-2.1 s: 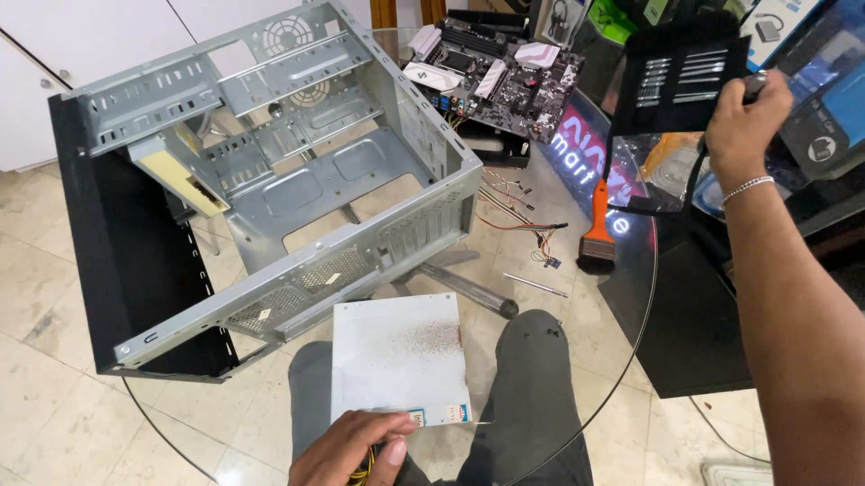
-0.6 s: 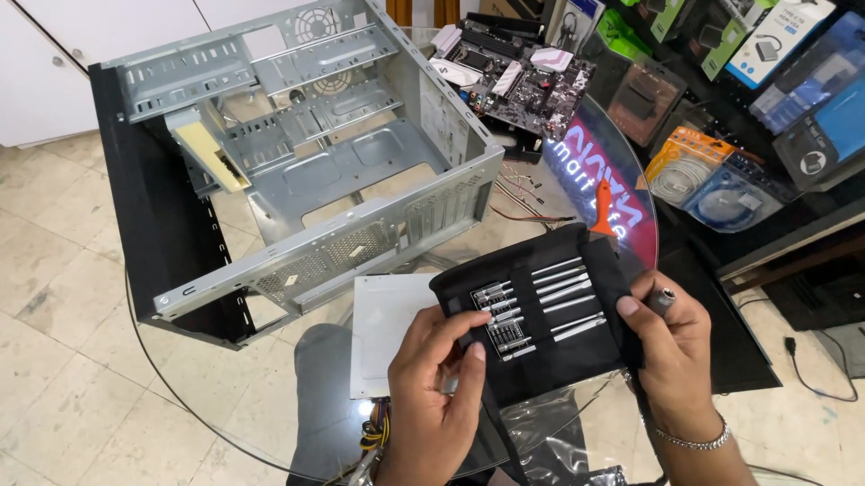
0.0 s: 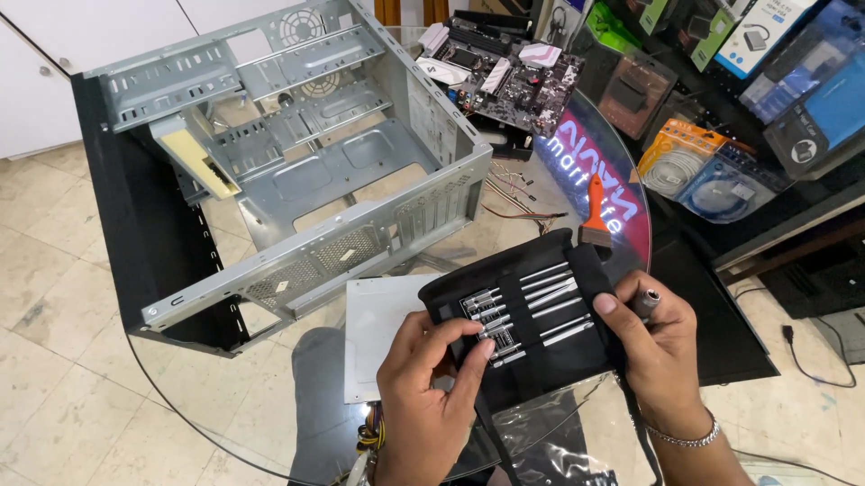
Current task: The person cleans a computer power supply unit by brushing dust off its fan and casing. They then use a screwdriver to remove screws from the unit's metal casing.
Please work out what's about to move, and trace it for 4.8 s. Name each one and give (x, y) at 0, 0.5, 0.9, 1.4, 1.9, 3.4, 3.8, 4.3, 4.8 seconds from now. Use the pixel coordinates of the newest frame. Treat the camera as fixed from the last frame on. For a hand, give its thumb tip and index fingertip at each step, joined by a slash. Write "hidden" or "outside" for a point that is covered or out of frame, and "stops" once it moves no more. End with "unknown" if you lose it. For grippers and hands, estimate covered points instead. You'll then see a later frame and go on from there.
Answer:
black screwdriver bit pouch: (527, 337) (521, 344) (520, 347) (518, 361) (526, 375) (668, 174) (606, 172) stops
green-handled screwdriver: (645, 302) (636, 312) (647, 320) (643, 335) (650, 331) (733, 135) (654, 142) (627, 293) (494, 418)
long metal screwdriver bit: hidden (507, 289) (508, 301) (493, 323) (469, 353) (413, 378) (387, 386) (379, 351) (416, 385)
left hand: (487, 343)/(481, 329) (454, 331)/(454, 301) (457, 336)/(457, 314) (455, 348)/(457, 343) (437, 369)/(446, 357) (377, 426)/(374, 423) (357, 427)/(352, 414) (411, 388)/(410, 376) (441, 395)/(446, 387)
right hand: (600, 296)/(619, 327) (590, 304)/(609, 333) (599, 315)/(620, 344) (593, 332)/(613, 355) (599, 327)/(624, 348) (700, 137)/(710, 138) (628, 144)/(633, 147) (637, 256)/(605, 249) (491, 423)/(469, 410)

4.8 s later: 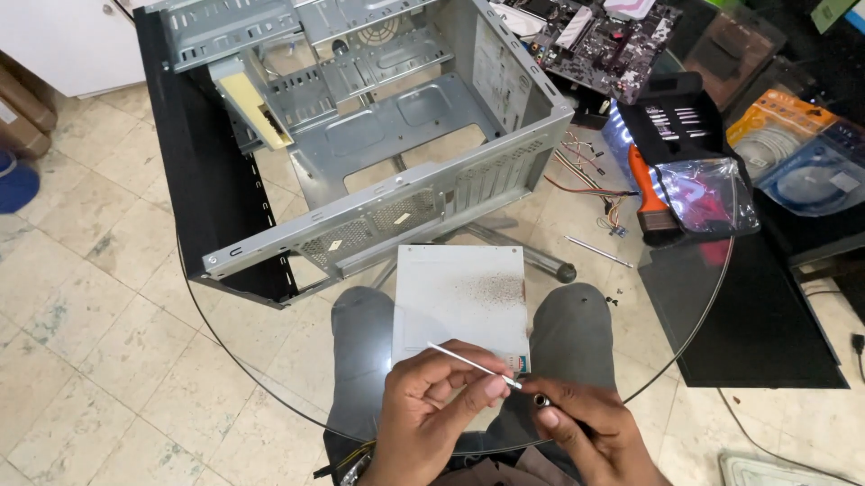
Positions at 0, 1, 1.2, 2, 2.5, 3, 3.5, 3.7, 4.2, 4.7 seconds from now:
green-handled screwdriver: (546, 405) (539, 414) (550, 418) (654, 407) (756, 392) (678, 230) (604, 195) (608, 197) (565, 165) (573, 195)
long metal screwdriver bit: (473, 364) (499, 391) (512, 399) (591, 329) (606, 412) (557, 255) (512, 226) (518, 231) (501, 220) (515, 236)
left hand: (500, 379)/(505, 370) (528, 402)/(535, 400) (540, 413)/(548, 406) (452, 397)/(460, 281) (475, 382)/(451, 263) (460, 389)/(445, 266) (462, 382)/(441, 260) (462, 384)/(441, 258) (460, 389)/(440, 264) (474, 395)/(446, 264)
right hand: (543, 410)/(519, 392) (533, 418)/(503, 390) (542, 426)/(502, 403) (645, 418)/(638, 367) (787, 404)/(784, 364) (667, 228)/(649, 237) (601, 217)/(612, 144) (581, 222)/(628, 138) (557, 172)/(557, 116) (539, 204)/(582, 209)

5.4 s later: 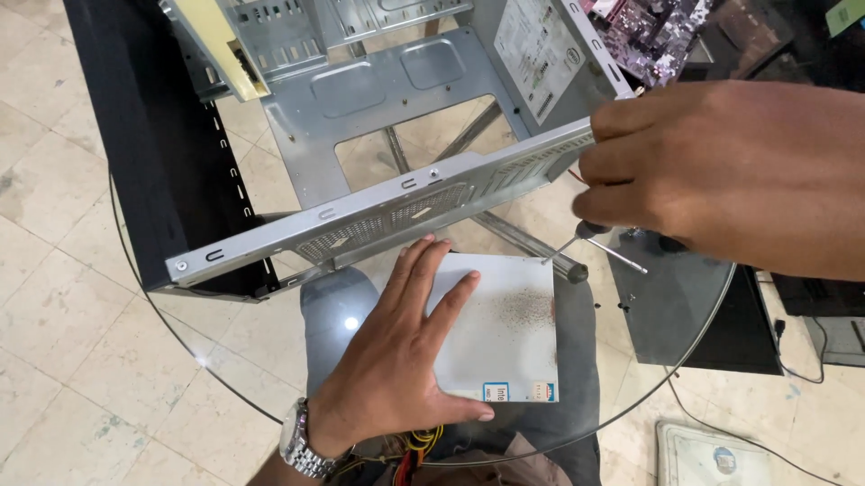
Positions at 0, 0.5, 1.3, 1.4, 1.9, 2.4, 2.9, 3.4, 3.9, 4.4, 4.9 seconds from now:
green-handled screwdriver: (592, 227) (613, 243) (663, 200) (681, 201) (661, 190) (665, 195) (662, 193) (669, 203) (681, 199) (693, 211) (703, 202)
long metal screwdriver bit: (560, 250) (576, 269) hidden hidden hidden hidden hidden hidden (592, 245) (601, 253) (602, 253)
left hand: (494, 422)/(476, 277) (582, 287)/(588, 225) (653, 252)/(638, 231) (661, 251)/(661, 223) (628, 246)/(638, 205) (613, 254)/(625, 208) (599, 251)/(601, 226) (599, 263)/(595, 246) (545, 272)/(559, 261) (546, 267)/(557, 262) (551, 265)/(557, 261)
right hand: (645, 239)/(585, 211) (598, 275)/(583, 229) (651, 233)/(669, 144) (682, 215)/(685, 146) (683, 202)/(704, 134) (683, 225)/(735, 139) (651, 231)/(753, 149) (648, 233)/(753, 161) (636, 226)/(767, 155) (652, 233)/(779, 156) (678, 226)/(802, 157)

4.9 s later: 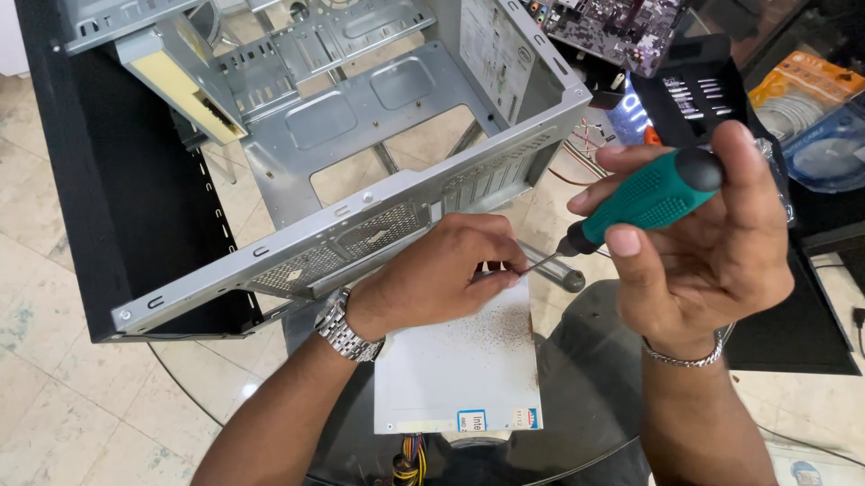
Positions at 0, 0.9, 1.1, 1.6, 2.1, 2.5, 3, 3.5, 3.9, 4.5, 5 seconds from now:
green-handled screwdriver: (642, 198) (815, 399) (827, 413) outside (816, 469) (720, 438) (757, 430) (772, 452) (781, 468) (779, 479) (726, 422)
long metal screwdriver bit: (538, 265) (647, 411) (675, 425) (710, 439) (623, 446) (554, 416) (588, 405) (596, 419) (601, 429) (597, 441) (556, 415)
grey power supply unit: (457, 355) (457, 355) (457, 355) (457, 355) (448, 355) (438, 357) (431, 355) (432, 356) (431, 358) (431, 362) (430, 365)
left hand: (518, 277)/(526, 272) (536, 262)/(527, 278) (577, 285)/(565, 289) (594, 303)/(586, 290) (500, 448)/(505, 320) (498, 440)/(478, 314) (482, 433)/(518, 394) (476, 424)/(524, 399) (480, 428)/(525, 415) (490, 423)/(489, 419) (483, 419)/(507, 412)
right hand: (624, 227)/(739, 136) (806, 409)/outside (815, 421)/outside (850, 436)/outside (802, 449)/(799, 427) (649, 425)/(690, 385) (713, 441)/(753, 384) (760, 462)/(776, 404) (777, 476)/(790, 422) (747, 457)/(788, 416) (656, 442)/(669, 387)

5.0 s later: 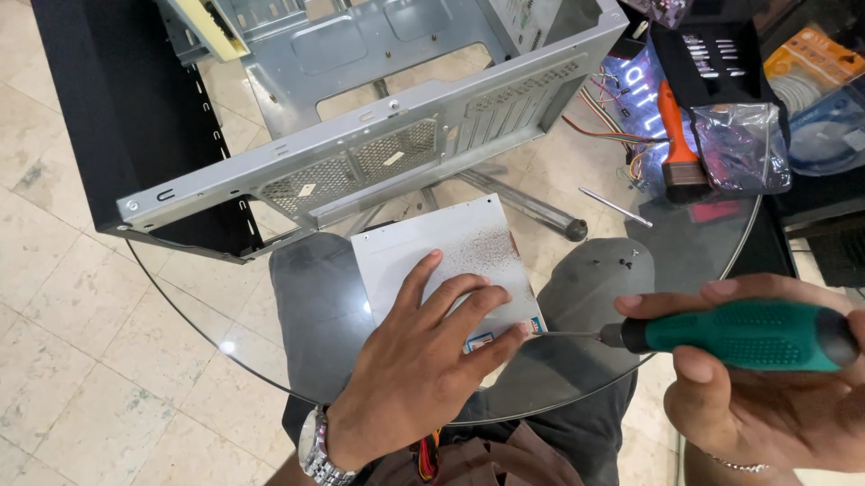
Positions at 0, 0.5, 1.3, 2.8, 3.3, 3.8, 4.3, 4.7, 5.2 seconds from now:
green-handled screwdriver: (730, 335) (703, 328) (640, 331) (651, 358) (664, 348) (653, 328) (650, 340) (654, 364) (650, 361)
long metal screwdriver bit: (565, 335) (557, 330) (543, 333) hidden hidden hidden hidden hidden hidden
left hand: (495, 335)/(523, 324) (493, 333)/(523, 321) (497, 340)/(521, 330) (652, 413)/(665, 330) (655, 389)/(648, 327) (649, 377)/(627, 323) (654, 394)/(638, 333) (640, 401)/(626, 357) (635, 402)/(619, 357)
right hand: (661, 355)/(677, 307) (778, 298)/(684, 292) (620, 360)/(611, 301) (684, 436)/(695, 334) (662, 390)/(704, 302) (637, 362)/(708, 277) (665, 382)/(698, 319) (663, 442)/(694, 359) (641, 422)/(701, 377)

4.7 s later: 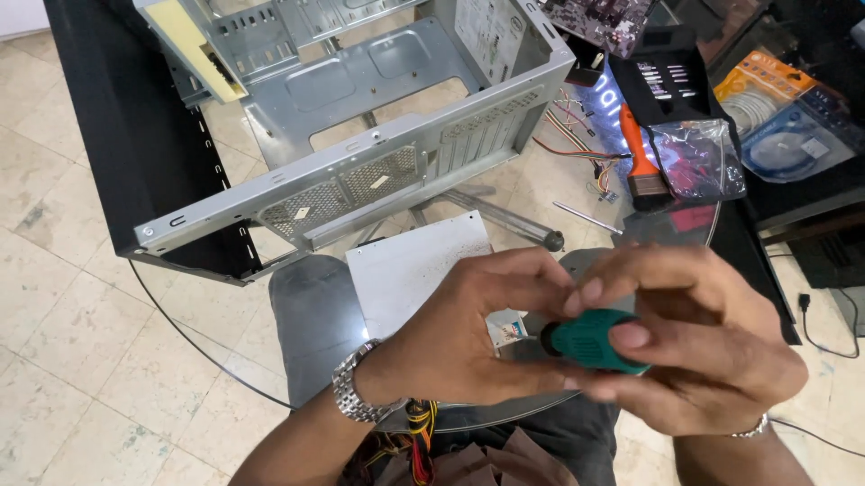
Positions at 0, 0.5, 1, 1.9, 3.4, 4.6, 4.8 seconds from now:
green-handled screwdriver: (595, 340) (593, 339) (604, 332) (712, 287) hidden (600, 389) (572, 389)
long metal screwdriver bit: hidden hidden hidden (573, 317) hidden (481, 388) (465, 389)
grey power supply unit: (423, 278) (423, 278) (423, 278) (423, 278) (437, 300) stops
left hand: (586, 373)/(575, 338) (585, 376)/(571, 340) (586, 360)/(573, 338) (539, 327)/(523, 325) (435, 429)/(461, 277) (454, 427)/(443, 291) (454, 428)/(443, 292)
right hand: (605, 406)/(620, 330) (589, 392)/(626, 344) (621, 373)/(634, 322) (728, 317)/(835, 258) unknown

